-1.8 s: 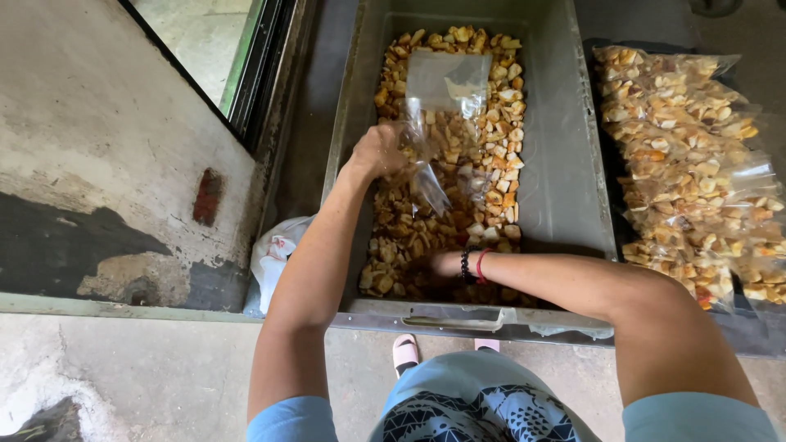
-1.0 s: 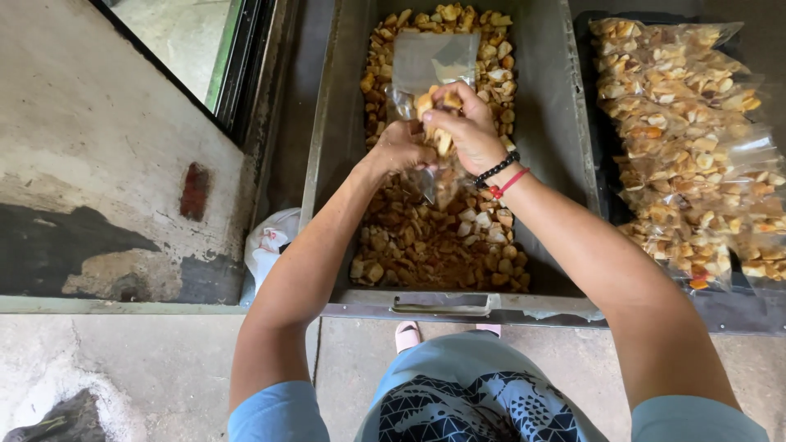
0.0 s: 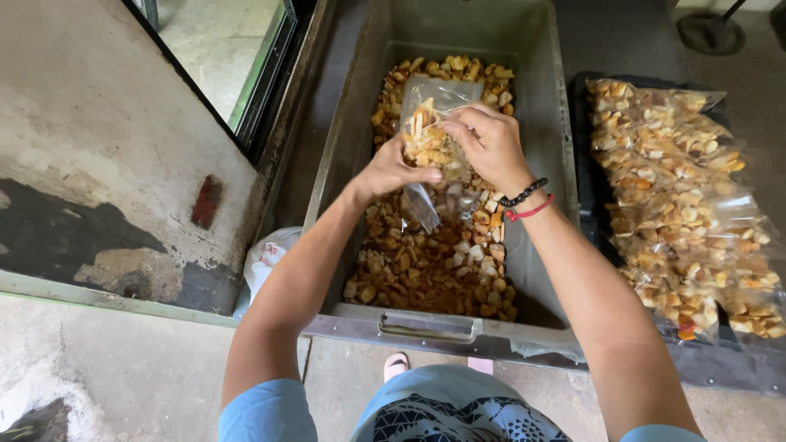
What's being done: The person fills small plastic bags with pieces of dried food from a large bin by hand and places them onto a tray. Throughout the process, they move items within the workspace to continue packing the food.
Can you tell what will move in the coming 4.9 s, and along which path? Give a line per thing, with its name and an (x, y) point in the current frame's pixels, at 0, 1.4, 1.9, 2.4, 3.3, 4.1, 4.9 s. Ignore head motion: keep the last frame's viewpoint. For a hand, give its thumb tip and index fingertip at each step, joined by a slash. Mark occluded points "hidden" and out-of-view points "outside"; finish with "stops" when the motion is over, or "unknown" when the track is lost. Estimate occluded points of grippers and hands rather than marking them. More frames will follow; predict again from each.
small clear plastic bag: (435, 138) (439, 149) (440, 150) (442, 168) (417, 131) (468, 137) (725, 225)
left hand: (438, 176)/(429, 133) (439, 178)/(435, 140) (445, 175)/(443, 144) (443, 176)/(438, 150) (419, 140)/(419, 120) (435, 167)/(437, 137) (418, 160)/(414, 142)
right hand: (446, 128)/(447, 123) (464, 110)/(464, 108) (463, 121)/(456, 116) (445, 167)/(443, 156) (465, 128)/(465, 88) (465, 113)/(474, 123) (758, 205)/(748, 199)

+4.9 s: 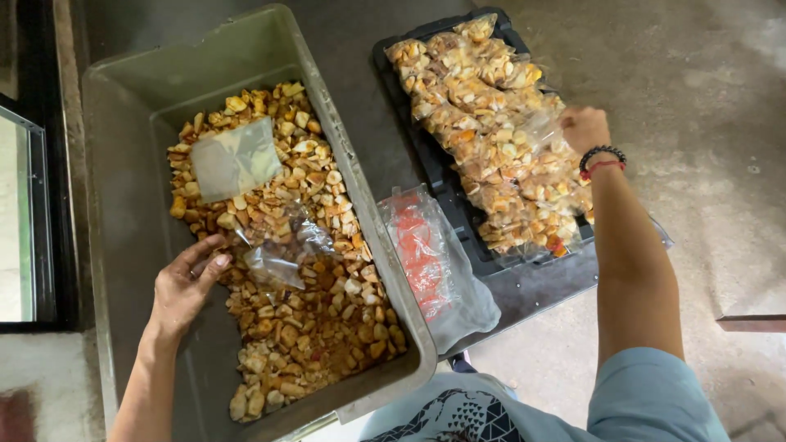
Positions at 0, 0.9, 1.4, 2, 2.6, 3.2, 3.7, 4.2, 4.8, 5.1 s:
small clear plastic bag: (549, 153) (479, 190) stops
small clear plastic bag: hidden (288, 206) (273, 222) (246, 246) (234, 228) (138, 234) (197, 249) (209, 243) (263, 262) (276, 265)
left hand: (225, 260)/(217, 237) (183, 246)/(154, 226) (207, 250)/(156, 224) (198, 241)/(188, 214) (204, 235)/(207, 236) (154, 239)/(149, 229) (196, 246)/(192, 238) (204, 252)/(203, 237) (266, 263)/(258, 234) (279, 258)/(268, 233)
right hand: (566, 120)/(558, 118) (303, 214)/(304, 207) (267, 210)/(269, 207) (245, 216)/(243, 223) (245, 198)/(249, 180) (261, 282)/(269, 268) (290, 364)/(260, 343) (310, 362)/(281, 348) (261, 266)/(244, 241) (260, 249)/(259, 238)

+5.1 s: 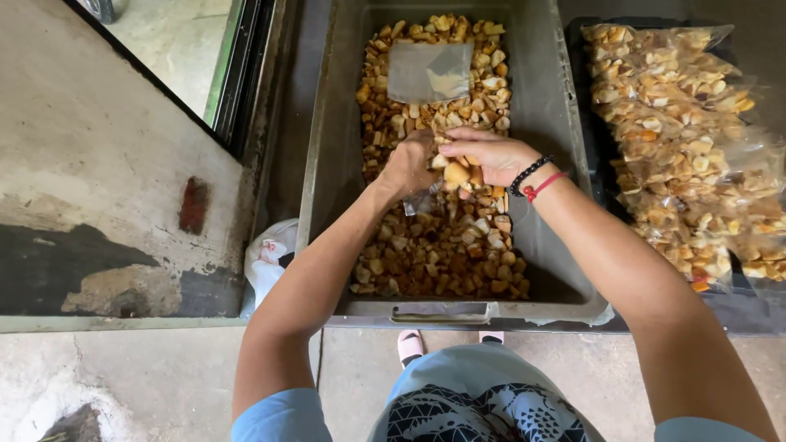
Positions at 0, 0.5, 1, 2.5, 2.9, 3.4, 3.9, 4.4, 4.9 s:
small clear plastic bag: (430, 174) (431, 179) (426, 179) (410, 169) (411, 167) (422, 186) (421, 182) (413, 177) (421, 177)
handful of dried food pieces: (454, 165) (452, 150) (434, 140) hidden hidden hidden hidden hidden hidden
handful of dried food pieces: hidden hidden hidden hidden (444, 194) (446, 162) (450, 168) (457, 159) hidden
left hand: (436, 169)/(437, 142) (448, 170)/(433, 147) (437, 167)/(434, 137) (409, 162)/(413, 137) (410, 171)/(405, 133) (428, 188)/(423, 163) (434, 181)/(436, 138) (408, 178)/(423, 135) (419, 182)/(430, 154)
right hand: (444, 146)/(437, 140) (447, 110)/(441, 123) (438, 155)/(428, 130) (467, 256)/(462, 254) (442, 212)/(428, 195) (432, 120)/(425, 148) (433, 153)/(429, 143) (443, 143)/(438, 137) (431, 150)/(425, 140)

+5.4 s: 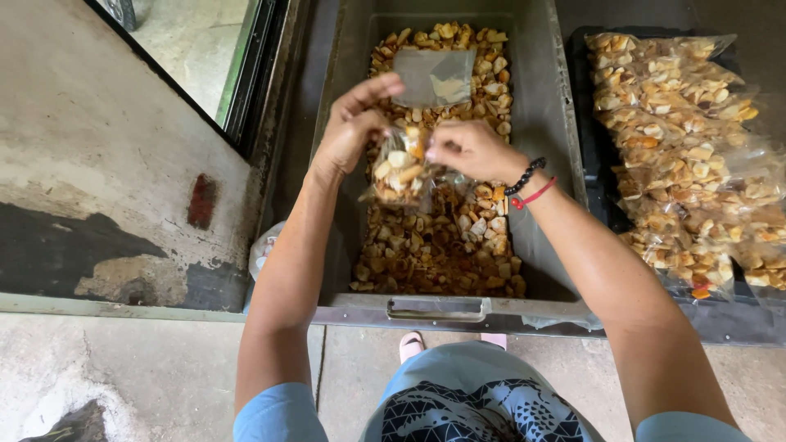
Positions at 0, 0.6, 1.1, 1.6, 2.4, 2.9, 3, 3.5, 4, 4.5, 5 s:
small clear plastic bag: (403, 166) (433, 116) (432, 118) (437, 127) (735, 81) (664, 96) stops
small clear plastic bag: hidden (411, 191) (411, 191) (411, 191) (411, 191) (411, 191) (411, 191) (411, 191) (408, 164) (416, 157) (389, 117)
left hand: (388, 123)/(396, 82) (439, 157)/(428, 111) (438, 154)/(432, 116) (442, 155)/(442, 131) (403, 150)/(400, 126) (391, 135)/(387, 110) (392, 122)/(386, 92) (370, 132)/(363, 103) (390, 151)/(379, 147) (398, 126)/(394, 133) (381, 116)/(381, 114)
right hand: (427, 159)/(437, 162) (470, 98)/(455, 94) (451, 117)/(453, 90) (444, 121)/(440, 109) outside (736, 128)/(737, 111) (736, 91)/(738, 80) (433, 158)/(433, 151) (420, 146)/(419, 142) (410, 139)/(414, 127) (447, 94)/(462, 78)

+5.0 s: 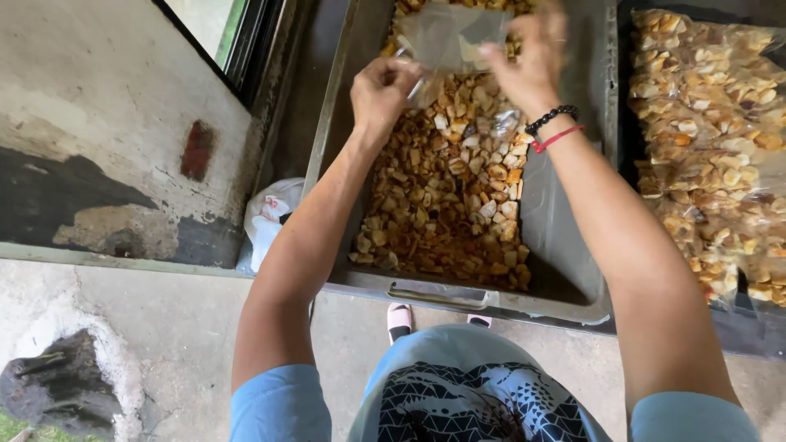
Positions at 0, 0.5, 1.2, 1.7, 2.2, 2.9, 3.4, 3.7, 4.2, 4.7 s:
small clear plastic bag: (424, 71) (417, 85) (426, 87) (420, 98) (412, 103) (435, 142) (444, 150) (440, 147) (414, 112) (416, 115)
handful of dried food pieces: hidden hidden hidden hidden hidden (470, 136) (464, 109) (453, 116) hidden hidden
left hand: (414, 68)/(414, 65) (409, 49)/(407, 43) (407, 86)/(414, 69) (413, 97)/(408, 85) (410, 105)/(398, 98) (438, 140)/(439, 116) (452, 144)/(447, 139) (446, 139)/(439, 128) (409, 116)/(404, 72) (408, 121)/(407, 84)
right hand: (490, 51)/(511, 35) (439, 117)/(447, 114) (367, 252)/(357, 228) (376, 254)/(365, 238) (425, 244)/(398, 229) (458, 105)/(453, 106) (465, 69)/(463, 73) (446, 102)/(436, 88) (425, 256)/(409, 237) (435, 186)/(422, 168)

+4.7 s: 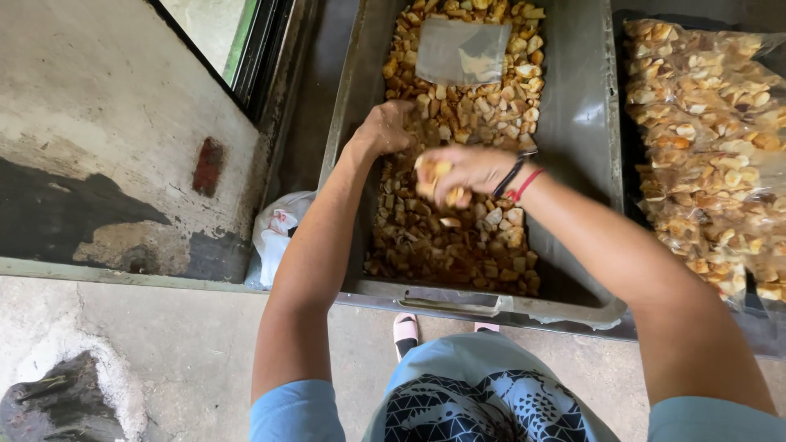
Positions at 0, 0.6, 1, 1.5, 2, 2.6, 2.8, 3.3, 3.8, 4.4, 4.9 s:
small clear plastic bag: (418, 133) (438, 172) (434, 148) (438, 121) (457, 110) (747, 80) (709, 94) stops
small clear plastic bag: (499, 135) (499, 135) (499, 135) (499, 135) (499, 135) (499, 135) (499, 135) (499, 135) (497, 145) (470, 108) (442, 109)
handful of dried food pieces: (440, 182) (447, 125) (445, 134) hidden hidden hidden hidden hidden hidden hidden hidden
left hand: (410, 139)/(408, 104) (441, 163)/(437, 152) (430, 151)/(441, 127) (439, 130)/(431, 91) (456, 139)/(461, 106) (428, 138)/(428, 104) (420, 130)/(416, 101) (405, 85)/(401, 51) (408, 101)/(413, 73) (447, 117)/(452, 113) (444, 96)/(447, 107)
right hand: (438, 200)/(425, 183) (440, 138)/(439, 119) (468, 129)/(448, 126) (456, 91)/(450, 96) (493, 79)/(495, 81) (776, 58)/(779, 52) (755, 106)/(747, 106) (679, 38)/(680, 31) (502, 178)/(479, 155) (503, 86)/(497, 88) (451, 105)/(457, 107)

